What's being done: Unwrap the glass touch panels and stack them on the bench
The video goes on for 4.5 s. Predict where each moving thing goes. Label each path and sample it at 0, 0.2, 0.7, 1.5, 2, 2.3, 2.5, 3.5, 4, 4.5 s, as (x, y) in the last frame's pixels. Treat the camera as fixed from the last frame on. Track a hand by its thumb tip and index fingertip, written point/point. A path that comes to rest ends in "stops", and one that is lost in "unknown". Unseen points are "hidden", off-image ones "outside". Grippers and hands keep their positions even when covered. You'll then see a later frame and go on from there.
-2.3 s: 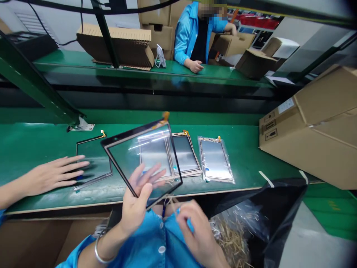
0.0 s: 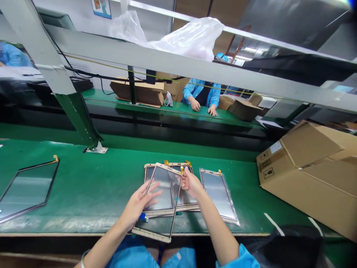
glass touch panel: (158, 203) (157, 214) (149, 230) (145, 237) (147, 228) (151, 240) (144, 232) (154, 230) (155, 192) (157, 182)
tan adhesive backing strip: (169, 169) (171, 176) (178, 198) (181, 207) (221, 225) hidden hidden hidden hidden hidden
tan adhesive backing strip: hidden hidden hidden hidden hidden hidden hidden hidden (145, 224) (160, 216)
left hand: (154, 190)/(153, 178) (150, 200)/(153, 186) (153, 220)/(162, 211) (148, 224)/(159, 218) (144, 213)/(154, 207) (153, 230)/(162, 227) (144, 217)/(154, 212) (153, 230)/(168, 223) (153, 187)/(157, 178) (152, 184)/(154, 170)
right hand: (183, 165)/(178, 178) (181, 175)/(183, 187) (180, 189)/(179, 193) (193, 217)/(189, 222) (241, 231)/(240, 240) (205, 205)/(207, 212) (217, 199)/(219, 206) (187, 204)/(186, 214) (228, 265)/outside unknown

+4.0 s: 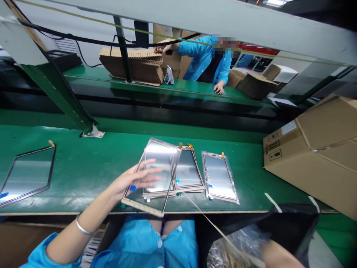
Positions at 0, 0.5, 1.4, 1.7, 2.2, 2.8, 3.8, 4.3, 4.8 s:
glass touch panel: (153, 177) (155, 167) (151, 175) (150, 175) (147, 176) (150, 178) (118, 163) (75, 169) (78, 168)
tan adhesive backing strip: (143, 208) (158, 200) (155, 210) (153, 209) (153, 208) (155, 214) hidden hidden hidden
left hand: (150, 172)/(154, 162) (149, 170)/(151, 155) (144, 180)/(150, 166) (142, 180)/(148, 165) (142, 183)/(147, 168) (145, 185)/(148, 170) (114, 165)/(109, 155) (76, 166)/(65, 154) (151, 166)/(148, 154)

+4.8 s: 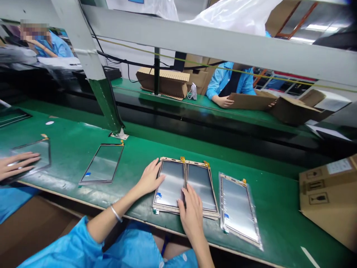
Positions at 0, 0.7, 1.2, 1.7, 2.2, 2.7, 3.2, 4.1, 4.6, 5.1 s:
glass touch panel: (171, 184) (176, 183) (181, 214) (169, 227) (158, 235) (157, 228) (157, 234) (170, 189) (190, 198) (182, 196)
tan adhesive backing strip: hidden (176, 156) (193, 182) (196, 198) (194, 225) (224, 244) hidden hidden hidden hidden
tan adhesive backing strip: hidden hidden hidden hidden hidden hidden hidden (155, 218) (184, 236) (177, 233)
left hand: (166, 176)/(164, 164) (173, 153)/(171, 153) (176, 209)/(179, 206) (172, 218)/(176, 217) (165, 233)/(171, 233) (161, 210)/(164, 212) (163, 233)/(171, 234) (164, 182)/(168, 173) (176, 191)/(182, 179) (172, 196)/(180, 184)
right hand: (181, 200)/(181, 189) (183, 197)/(188, 184) (213, 201)/(196, 212) (208, 210)/(200, 216) (195, 209)/(194, 216) (259, 250)/(262, 261) (196, 216)/(192, 218) outside (232, 259)/(226, 252) (201, 241)/(197, 248)

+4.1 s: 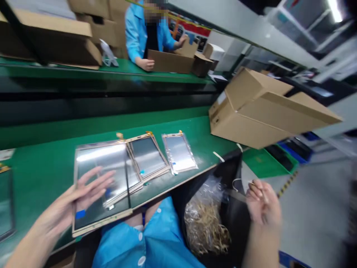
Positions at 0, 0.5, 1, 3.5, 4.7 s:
glass touch panel: (103, 186) (130, 179) (127, 183) outside outside
tan adhesive backing strip: (103, 223) (138, 213) (129, 217) hidden hidden
left hand: (97, 182)/(103, 168) (115, 182)/(121, 165) (109, 191)/(115, 173) (108, 163)/(112, 157) (170, 149)/(170, 148)
right hand: (252, 187)/(249, 194) (179, 194)/(175, 194) (153, 204)/(150, 212) (188, 157)/(187, 156) (180, 170)/(178, 173)

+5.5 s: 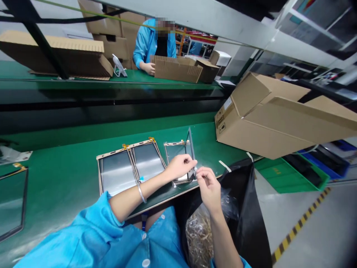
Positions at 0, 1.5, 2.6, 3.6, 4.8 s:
glass touch panel: (190, 155) (158, 167) (144, 173) (103, 205) hidden
clear plastic sleeve: (190, 155) (159, 169) (148, 157) (116, 187) hidden
left hand: (196, 162)/(191, 168) (137, 152)/(154, 152) (133, 182)/(135, 165) (92, 220)/(68, 189) unknown
right hand: (199, 175)/(198, 178) (145, 207)/(143, 199) (165, 156)/(165, 160) (138, 181)/(144, 186) (197, 191)/(195, 190)

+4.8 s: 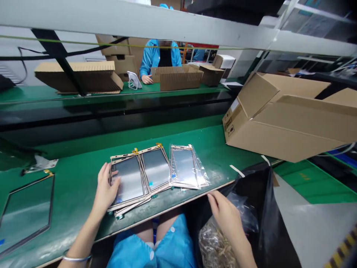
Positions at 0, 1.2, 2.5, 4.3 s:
glass touch panel: (185, 166) (161, 171) (153, 171) (151, 204)
clear plastic sleeve: (186, 166) (161, 171) (154, 171) hidden
right hand: (206, 197)/(204, 197) (163, 210)/(150, 197) (149, 208)/(146, 200) unknown

